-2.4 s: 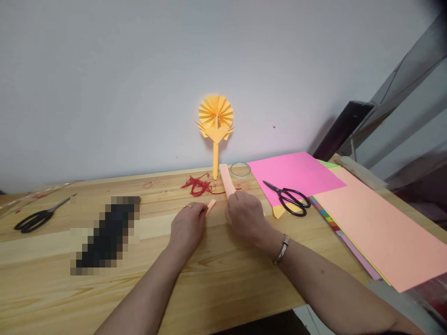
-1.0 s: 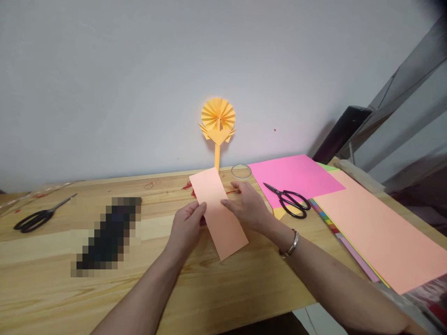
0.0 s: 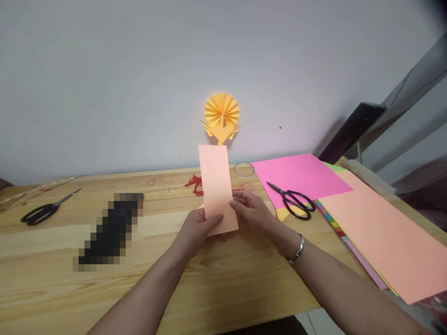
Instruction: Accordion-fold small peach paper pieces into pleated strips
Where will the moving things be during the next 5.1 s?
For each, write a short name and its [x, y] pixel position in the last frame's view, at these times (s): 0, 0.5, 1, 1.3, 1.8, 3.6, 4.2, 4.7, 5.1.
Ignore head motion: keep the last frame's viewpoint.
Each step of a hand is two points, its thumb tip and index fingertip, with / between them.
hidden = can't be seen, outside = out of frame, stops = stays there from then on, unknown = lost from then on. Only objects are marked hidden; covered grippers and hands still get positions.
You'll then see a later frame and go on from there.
flat peach paper rectangle: [218, 189] [208, 185] [187, 176] [161, 172] [230, 196] [236, 267] [226, 223] [229, 225] [227, 227]
tangle of red string: [196, 184] [196, 184] [196, 184] [196, 184] [196, 184] hidden [184, 181] stops
left hand: [224, 215]/[227, 213] [218, 209]/[221, 210] [208, 200]/[210, 200] [194, 194]/[195, 189] [225, 217]/[226, 223] [232, 264]/[240, 265] [224, 221]/[227, 222] [222, 218]/[211, 196] [217, 220]/[214, 200]
right hand: [231, 200]/[228, 196] [240, 223]/[234, 235] [243, 223]/[226, 229] [236, 302]/[232, 326] [235, 197]/[236, 203] unknown

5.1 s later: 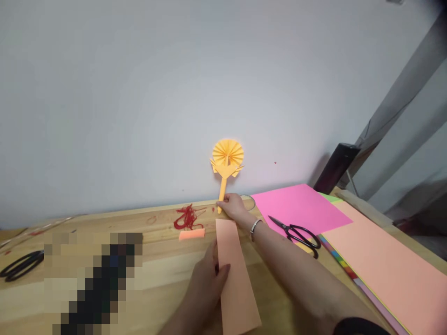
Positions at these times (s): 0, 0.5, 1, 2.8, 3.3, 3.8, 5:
left hand: [224, 264]/[219, 239] [226, 263]/[223, 240] [223, 261]/[220, 239] [224, 262]/[225, 257] [223, 262]/[224, 257] [221, 263]/[224, 256] [235, 330]/[241, 325]
right hand: [219, 203]/[220, 204] [223, 204]/[224, 207] [233, 216]/[235, 216] unknown

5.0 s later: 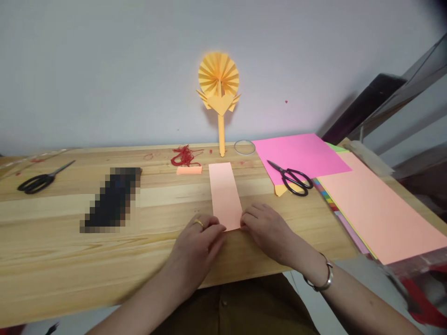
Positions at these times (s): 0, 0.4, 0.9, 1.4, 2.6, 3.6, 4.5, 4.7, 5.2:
left hand: [221, 233]/[227, 231] [218, 238]/[221, 239] [216, 237]/[218, 239] [215, 237]/[218, 240] [216, 235]/[216, 242] [218, 235]/[215, 243] [219, 235]/[217, 243] stops
right hand: [247, 225]/[246, 230] [246, 234]/[246, 240] [243, 234]/[243, 237] [244, 233]/[241, 237] [250, 228]/[248, 234] [251, 230]/[252, 236] stops

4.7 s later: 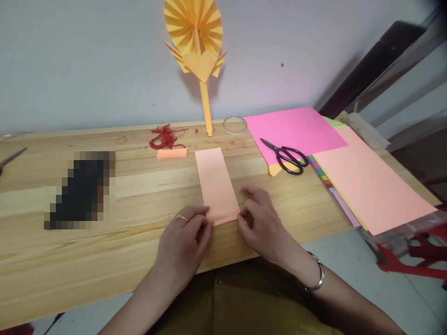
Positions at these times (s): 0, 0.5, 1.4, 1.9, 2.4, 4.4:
left hand: [208, 223]/[208, 230] [206, 222]/[208, 227] [209, 222]/[207, 231] [209, 226]/[221, 220] [211, 230]/[222, 224] [213, 239]/[219, 236]
right hand: [244, 215]/[244, 220] [245, 214]/[244, 220] [246, 215]/[244, 220] [246, 214]/[242, 211] [223, 251]/[226, 221] [235, 242]/[240, 222]

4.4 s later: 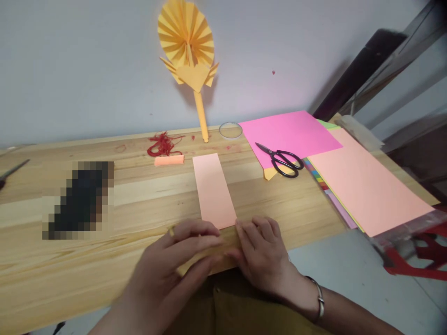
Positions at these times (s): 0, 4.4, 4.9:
flat peach paper rectangle: [213, 191] [215, 202] [214, 202]
left hand: [206, 246]/[213, 242] [217, 176]/[222, 175] [217, 176]/[222, 174]

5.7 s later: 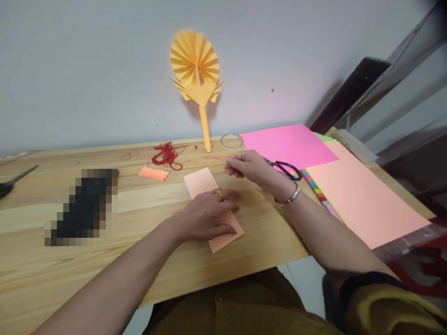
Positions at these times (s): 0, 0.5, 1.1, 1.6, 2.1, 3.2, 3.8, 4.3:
flat peach paper rectangle: [212, 207] [212, 204] [209, 205] [202, 204] [202, 201] [212, 175] [198, 183] [210, 175]
left hand: [233, 227]/[237, 214] [227, 213]/[228, 217] [219, 187]/[222, 190] [223, 209]/[226, 207] [214, 182]/[215, 186] [196, 168]/[202, 172] [194, 167]/[186, 149] [209, 206]/[211, 202]
right hand: [230, 163]/[232, 175] [229, 173]/[231, 183] [231, 160]/[229, 182] [229, 164]/[231, 186] [227, 174]/[229, 187] [229, 185]/[230, 194] [221, 210]/[224, 219] [221, 202]/[225, 205]

